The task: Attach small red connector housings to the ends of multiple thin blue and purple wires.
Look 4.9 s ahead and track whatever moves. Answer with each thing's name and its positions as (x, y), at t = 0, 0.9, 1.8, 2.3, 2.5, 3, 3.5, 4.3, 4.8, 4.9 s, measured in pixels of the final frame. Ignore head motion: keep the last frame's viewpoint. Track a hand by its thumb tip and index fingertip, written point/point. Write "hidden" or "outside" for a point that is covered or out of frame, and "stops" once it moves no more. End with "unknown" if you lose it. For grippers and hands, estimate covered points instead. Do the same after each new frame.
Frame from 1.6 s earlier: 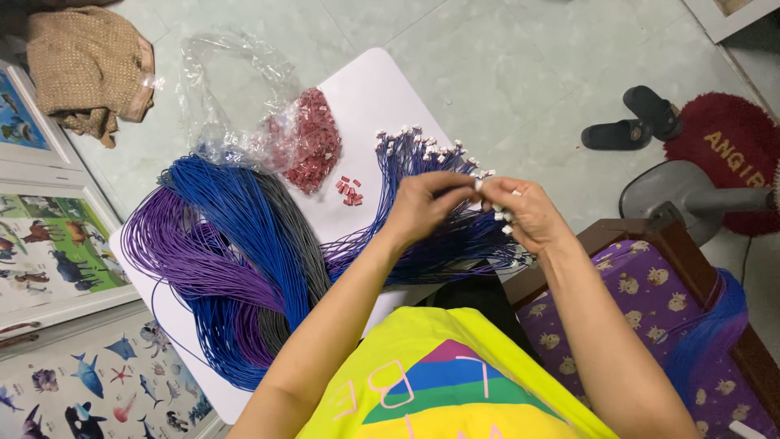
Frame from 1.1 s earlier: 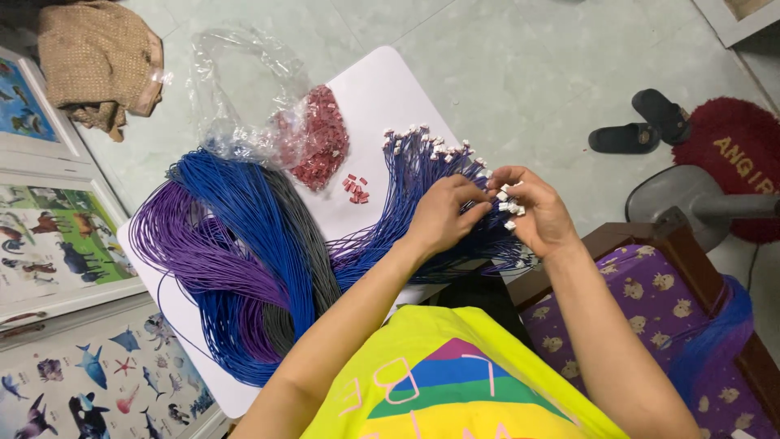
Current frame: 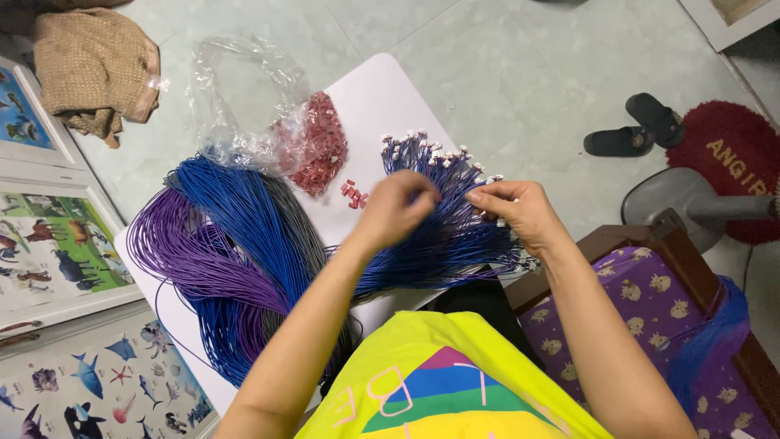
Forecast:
bunch of blue and purple wires with white connectors: (497, 219) (511, 226) (513, 218) (512, 227) (509, 222) (508, 225) (516, 229) stops
left hand: (430, 197)/(431, 196) (480, 204)/(476, 194) (452, 181)/(446, 157) (474, 217)/(469, 212) (374, 170)/(372, 170) (386, 175)/(382, 173) (482, 208)/(481, 199) (480, 213)/(480, 201) (478, 209)/(476, 197) (477, 207)/(478, 198)
right hand: (473, 200)/(470, 197) (489, 200)/(484, 196) (510, 181)/(496, 176) (490, 199)/(487, 193) (495, 202)/(492, 199) (481, 201)/(476, 200) (494, 202)/(486, 203) (489, 208)/(484, 208) stops

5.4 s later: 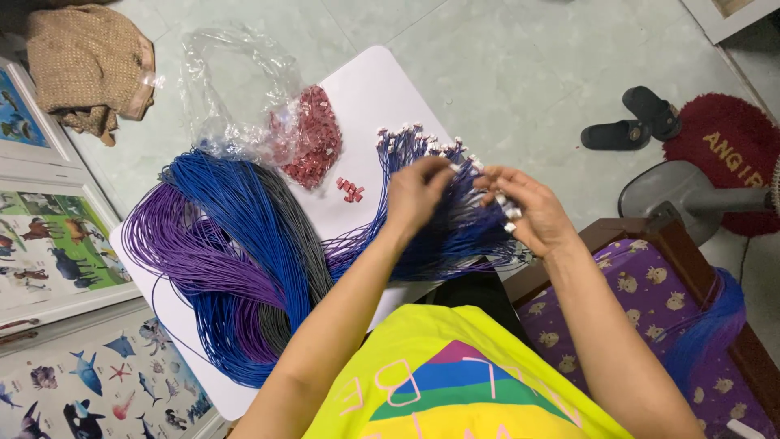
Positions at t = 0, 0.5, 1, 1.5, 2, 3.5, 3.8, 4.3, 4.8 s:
small red connector housing: hidden hidden hidden (434, 183) (473, 196) hidden hidden hidden hidden
left hand: (457, 176)/(456, 166) (471, 207)/(465, 203) (361, 191)/(356, 187) (435, 185)/(434, 175) (471, 200)/(470, 190) (472, 213)/(467, 208) (346, 179)/(342, 179) (364, 169)/(362, 165) (468, 192)/(471, 178)
right hand: (501, 181)/(486, 172) (492, 187)/(485, 180) (481, 193)/(475, 193) (474, 195)/(468, 194) (484, 194)/(481, 182) (488, 180)/(477, 179) (498, 178)/(490, 181) (484, 184)/(474, 183) (480, 188)/(471, 187)

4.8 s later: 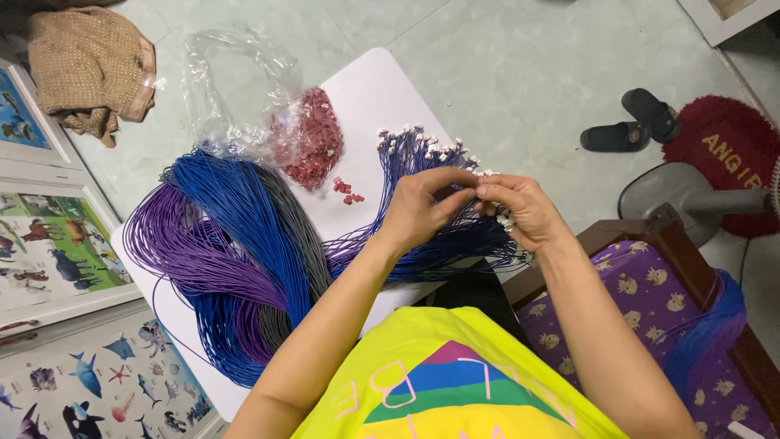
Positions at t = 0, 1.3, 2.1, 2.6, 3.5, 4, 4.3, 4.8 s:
left hand: (469, 193)/(472, 180) (465, 198)/(467, 184) (425, 158)/(409, 132) (476, 200)/(470, 199) (336, 183)/(330, 179) (335, 184)/(331, 178) (349, 181)/(343, 178) (462, 197)/(466, 187)
right hand: (482, 190)/(473, 189) (478, 192)/(471, 196) (510, 168)/(491, 158) (508, 188)/(485, 168) (484, 189)/(476, 187) (482, 187)/(474, 190) (479, 189)/(471, 192) (474, 196)/(468, 194)

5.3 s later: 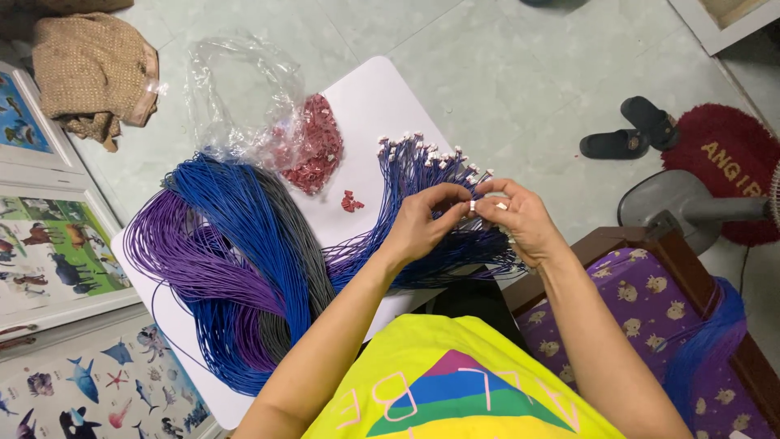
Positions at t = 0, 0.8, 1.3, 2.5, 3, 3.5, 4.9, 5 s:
left hand: (467, 206)/(468, 196) (457, 198)/(456, 182) (334, 183)/(331, 178) (456, 194)/(461, 183) (464, 204)/(465, 192) (474, 206)/(473, 196) (361, 205)/(358, 201) (363, 204)/(356, 199)
right hand: (480, 205)/(477, 191) (482, 193)/(474, 195) (497, 187)/(486, 184) (477, 199)/(476, 179) (476, 201)/(468, 203) (480, 197)/(472, 202) (486, 202)/(483, 195) (484, 203)/(482, 198)

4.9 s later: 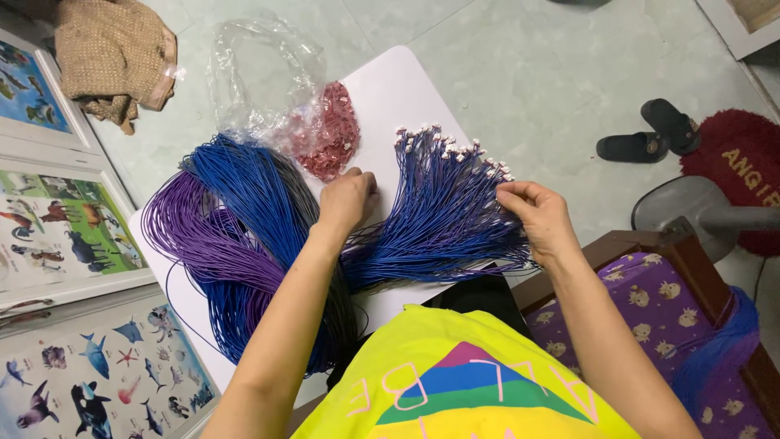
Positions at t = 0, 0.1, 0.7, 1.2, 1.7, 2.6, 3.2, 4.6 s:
left hand: (374, 194)/(370, 190) (375, 193)/(369, 188) (465, 200)/(462, 177) (475, 204)/(483, 188) (477, 195)/(482, 187) (488, 210)/(492, 195) (490, 210)/(494, 189) (409, 174)/(411, 165)
right hand: (500, 196)/(497, 189) (498, 197)/(496, 191) (480, 204)/(473, 205) (487, 209)/(480, 208) (487, 204)/(482, 204) (496, 204)/(490, 207) (499, 203)/(491, 206) (514, 194)/(507, 183)

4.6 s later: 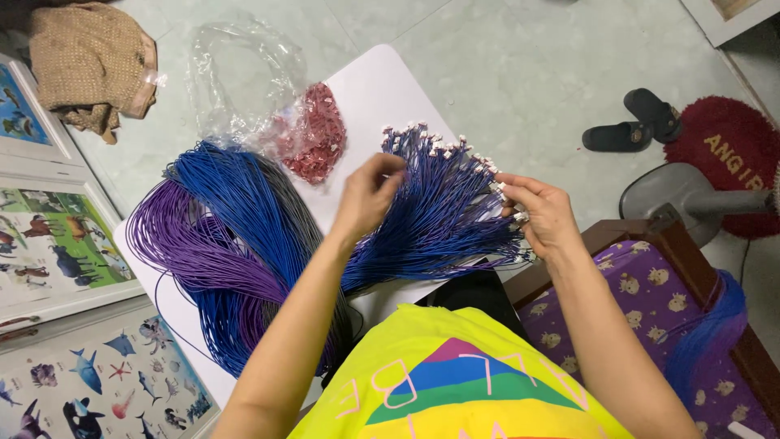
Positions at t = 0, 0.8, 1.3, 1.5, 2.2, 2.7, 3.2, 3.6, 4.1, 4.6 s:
left hand: (400, 174)/(401, 165) (485, 201)/(487, 191) (491, 204)/(488, 193) (492, 203)/(491, 191) (359, 185)/(348, 185) (403, 172)/(401, 165) (483, 198)/(481, 188) stops
right hand: (505, 190)/(498, 180) (500, 196)/(492, 199) (502, 194)/(496, 198) (502, 195)/(495, 198) (501, 190)/(496, 188) (495, 189)/(486, 189) (495, 197)/(497, 179) (495, 203)/(488, 202) stops

